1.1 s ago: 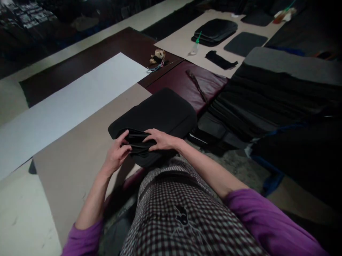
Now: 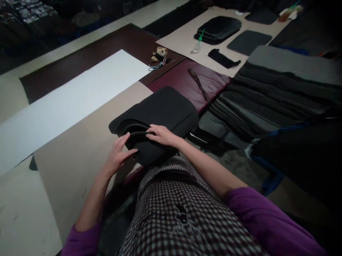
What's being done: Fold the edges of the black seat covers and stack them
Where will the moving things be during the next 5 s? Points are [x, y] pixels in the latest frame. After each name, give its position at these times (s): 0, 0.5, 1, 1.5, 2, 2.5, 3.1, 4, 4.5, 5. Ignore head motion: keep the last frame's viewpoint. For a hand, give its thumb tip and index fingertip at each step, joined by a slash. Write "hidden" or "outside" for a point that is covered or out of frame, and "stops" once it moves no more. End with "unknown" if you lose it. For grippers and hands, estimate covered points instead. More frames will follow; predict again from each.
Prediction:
left hand: [132, 154]/[138, 149] [130, 151]/[132, 149] [130, 147]/[131, 145] [130, 148]/[126, 142] [137, 159]/[139, 150] [134, 157]/[140, 151] [135, 151]/[137, 143] [134, 152]/[140, 147] [134, 152]/[138, 147] [134, 152]/[136, 150]
right hand: [147, 136]/[146, 135] [150, 147]/[144, 139] [149, 144]/[144, 140] [148, 135]/[143, 126] [154, 139]/[149, 146] [152, 137]/[142, 139] [149, 144]/[146, 145] [149, 140]/[146, 142] [151, 143]/[146, 144] [153, 154]/[144, 145]

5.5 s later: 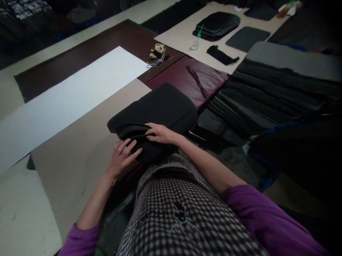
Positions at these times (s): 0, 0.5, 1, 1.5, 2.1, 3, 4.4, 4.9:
left hand: [132, 155]/[141, 152] [134, 150]/[136, 148] [133, 153]/[139, 151] [132, 142]/[128, 139] [138, 160]/[142, 153] [132, 150]/[137, 146] [133, 143]/[134, 144] [137, 153]/[137, 146]
right hand: [148, 138]/[144, 137] [149, 147]/[144, 141] [148, 139]/[144, 138] [151, 136]/[142, 132] [153, 142]/[151, 147] [151, 135]/[143, 137] [150, 151]/[144, 139] [151, 132]/[146, 130]

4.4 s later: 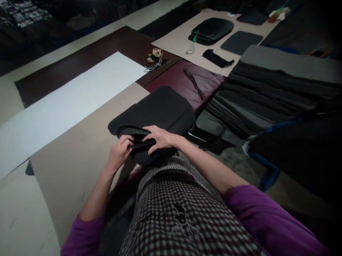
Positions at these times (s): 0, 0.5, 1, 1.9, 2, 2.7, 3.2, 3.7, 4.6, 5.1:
left hand: [132, 145]/[133, 147] [136, 156]/[136, 149] [137, 161]/[140, 155] [137, 157]/[139, 154] [137, 156]/[138, 154] [136, 155]/[138, 153] [136, 157]/[141, 152] [136, 156]/[138, 151] [135, 157]/[142, 154] [134, 154]/[139, 148]
right hand: [149, 154]/[143, 142] [149, 135]/[145, 133] [155, 140]/[150, 145] [148, 145]/[148, 146] [149, 150]/[147, 147] [149, 146]/[148, 145] [149, 144]/[148, 145] [151, 148]/[148, 147] [149, 145]/[147, 145] [150, 149]/[146, 146]

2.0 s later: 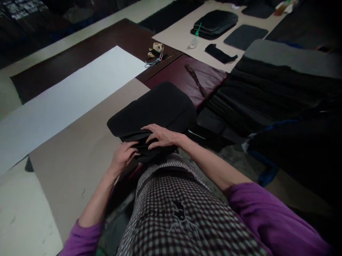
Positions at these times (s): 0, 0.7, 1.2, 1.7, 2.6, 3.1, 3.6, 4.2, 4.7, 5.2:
left hand: [137, 153]/[137, 151] [135, 153]/[138, 151] [135, 154]/[141, 149] [136, 153]/[137, 148] [135, 155]/[142, 152] [134, 152]/[139, 146] [134, 154]/[138, 151] [133, 154]/[141, 150] [136, 145]/[135, 142] [141, 164]/[141, 154]
right hand: [149, 148]/[147, 144] [149, 144]/[147, 143] [149, 142]/[148, 143] [151, 145]/[148, 144] [149, 142]/[147, 143] [150, 147]/[146, 144] [148, 144]/[146, 143] [148, 144]/[146, 143] [148, 148]/[144, 142] [152, 138]/[148, 141]

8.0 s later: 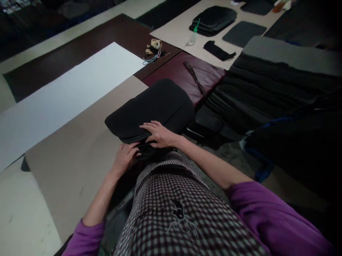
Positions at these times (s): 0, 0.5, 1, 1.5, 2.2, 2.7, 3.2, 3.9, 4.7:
left hand: [138, 154]/[140, 149] [138, 154]/[138, 152] [136, 156]/[142, 150] [137, 152]/[139, 144] [137, 154]/[140, 150] [136, 154]/[141, 148] [136, 153]/[139, 150] [137, 144]/[137, 142] [139, 159]/[140, 149]
right hand: [152, 145]/[146, 142] [152, 152]/[144, 142] [149, 140]/[146, 140] [152, 150]/[145, 140] [149, 140]/[145, 140] [151, 143]/[146, 141] [150, 143]/[146, 142] [149, 151]/[143, 138] [148, 135]/[141, 134]

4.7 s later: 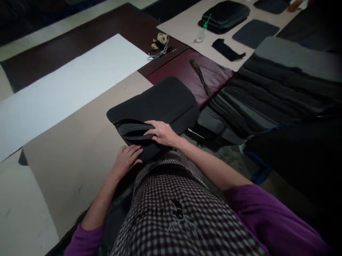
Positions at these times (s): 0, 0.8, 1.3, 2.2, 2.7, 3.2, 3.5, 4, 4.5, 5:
left hand: [141, 160]/[142, 150] [137, 149]/[139, 147] [137, 150]/[140, 148] [137, 152]/[139, 148] [140, 156]/[143, 147] [137, 148]/[139, 147] [136, 149]/[136, 147] [143, 162]/[146, 152] [140, 157]/[143, 153] [141, 154]/[142, 150]
right hand: [151, 136]/[144, 135] [151, 143]/[146, 140] [151, 148]/[147, 140] [150, 141]/[146, 139] [150, 141]/[147, 139] [149, 148]/[146, 140] [153, 142]/[146, 137] [154, 136]/[148, 134] [153, 144]/[149, 145] [154, 147]/[149, 145]

